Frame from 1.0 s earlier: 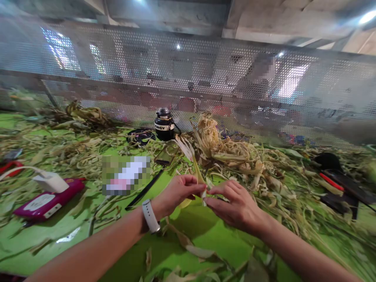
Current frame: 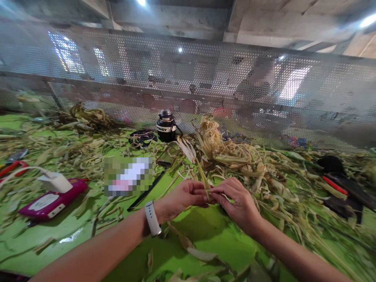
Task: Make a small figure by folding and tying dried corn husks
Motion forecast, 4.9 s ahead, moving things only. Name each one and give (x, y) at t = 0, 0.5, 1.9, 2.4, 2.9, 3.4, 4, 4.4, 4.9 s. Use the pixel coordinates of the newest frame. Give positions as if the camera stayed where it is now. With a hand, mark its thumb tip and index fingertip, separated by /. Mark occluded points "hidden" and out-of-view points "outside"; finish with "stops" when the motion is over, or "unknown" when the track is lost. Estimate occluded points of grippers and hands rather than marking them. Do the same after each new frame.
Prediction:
pale green corn husk strip: (207, 186) (207, 184) (213, 183) (215, 190) (206, 181) (215, 191) (205, 184) (205, 183) (208, 186)
left hand: (215, 204)/(216, 194) (217, 201)/(214, 197) (218, 201)/(209, 195) (217, 206)/(210, 200) (210, 193)/(203, 191) (218, 214)/(216, 212) (213, 196)/(209, 197) (210, 192)/(205, 193) (211, 197)/(206, 198)
right hand: (213, 195)/(210, 194) (213, 192)/(214, 195) (213, 193)/(217, 200) (215, 191)/(220, 202) (215, 200)/(210, 195) (210, 197)/(215, 204) (216, 198)/(213, 188) (217, 199)/(212, 196) (218, 201)/(213, 200)

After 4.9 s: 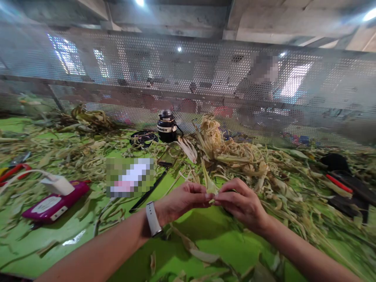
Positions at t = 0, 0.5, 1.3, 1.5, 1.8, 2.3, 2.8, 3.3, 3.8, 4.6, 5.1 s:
left hand: (213, 198)/(208, 199) (218, 196)/(217, 192) (216, 194)/(216, 190) (216, 197)/(215, 191) (217, 198)/(213, 193) (218, 201)/(215, 190) (218, 199)/(214, 185) (216, 196)/(209, 194) (216, 194)/(210, 191) (215, 196)/(211, 194) (219, 199)/(216, 197)
right hand: (220, 201)/(215, 201) (220, 191)/(219, 194) (219, 187)/(221, 194) (218, 190)/(219, 198) (217, 192)/(218, 202) (216, 194)/(219, 204) (218, 193)/(220, 203) (216, 193)/(215, 200) (216, 193)/(216, 202) (221, 196)/(216, 195) (220, 194)/(218, 183)

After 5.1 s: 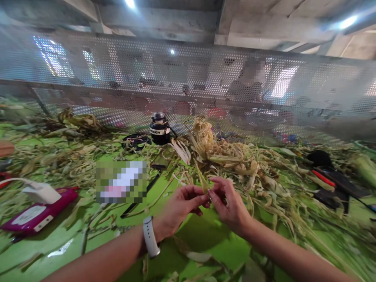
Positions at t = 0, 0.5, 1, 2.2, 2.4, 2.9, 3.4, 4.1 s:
right hand: (212, 194)/(210, 182) (214, 191)/(211, 185) (213, 197)/(209, 196) (214, 198)/(205, 197) (210, 199)/(205, 197) (209, 194)/(207, 186) (210, 192)/(209, 186) (210, 197)/(206, 197)

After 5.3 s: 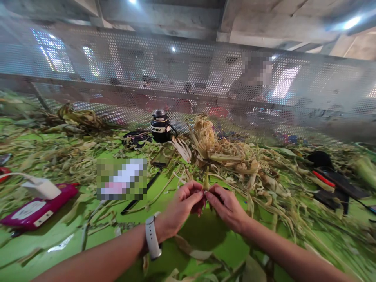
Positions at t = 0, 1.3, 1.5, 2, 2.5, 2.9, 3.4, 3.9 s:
left hand: (207, 192)/(203, 193) (210, 195)/(209, 198) (210, 194)/(208, 196) (206, 193)/(207, 188) (205, 191)/(207, 184) stops
right hand: (206, 194)/(208, 203) (208, 192)/(206, 191) (208, 192)/(206, 192) (207, 194)/(208, 199) (209, 191)/(208, 191) (206, 193)/(205, 192) (202, 198)/(207, 202) (207, 191)/(207, 199)

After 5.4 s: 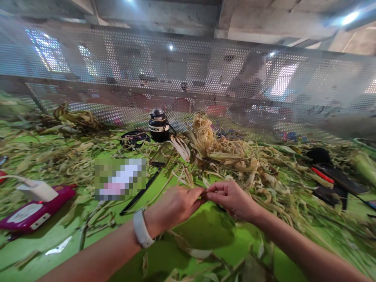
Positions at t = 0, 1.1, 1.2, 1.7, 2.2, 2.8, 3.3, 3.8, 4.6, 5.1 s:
pale green corn husk strip: (205, 193) (208, 198) (207, 197) (206, 193) (204, 183) (205, 185) (204, 187) (205, 190) (210, 193) (203, 192)
left hand: (206, 202)/(206, 196) (210, 209)/(212, 196) (211, 208)/(211, 196) (206, 202)/(208, 193) (201, 181)/(204, 188) (205, 190)/(204, 201) (194, 197)/(199, 197) (199, 201)/(201, 201) (210, 207)/(213, 192) (201, 197)/(199, 198)
right hand: (204, 197)/(205, 199) (210, 196)/(212, 200) (210, 197)/(212, 201) (208, 195)/(209, 198) (209, 186)/(211, 192) (207, 186)/(210, 192) (205, 188)/(206, 195) (205, 189)/(209, 199) (209, 195)/(211, 202) (197, 199)/(200, 202)

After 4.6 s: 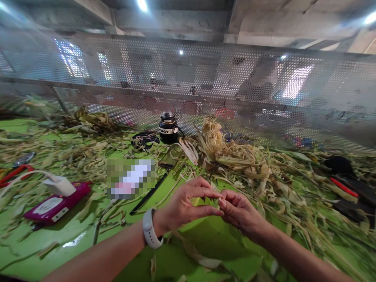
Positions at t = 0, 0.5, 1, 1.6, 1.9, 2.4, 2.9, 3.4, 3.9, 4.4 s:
pale green corn husk strip: (220, 199) (212, 198) (215, 197) (212, 197) (213, 197) (215, 194) (213, 192) (214, 194) stops
small corn husk piece: hidden hidden hidden hidden hidden (197, 182) (197, 182) (198, 185) (212, 196) (215, 195)
left hand: (220, 215)/(224, 199) (210, 203)/(208, 204) (216, 209)/(219, 194) (212, 200)/(211, 198) (213, 206)/(218, 193) (219, 198)/(218, 202) (218, 195)/(217, 204) (204, 179)/(199, 188) (218, 203)/(214, 207) (221, 199)/(218, 203)
right hand: (219, 201)/(220, 209) (206, 205)/(208, 208) (218, 199)/(221, 206) (210, 201)/(210, 204) (211, 201)/(211, 204) (216, 197)/(209, 198) (217, 197)/(209, 197) (215, 192)/(214, 197) (216, 194)/(223, 209) (219, 194)/(217, 204)

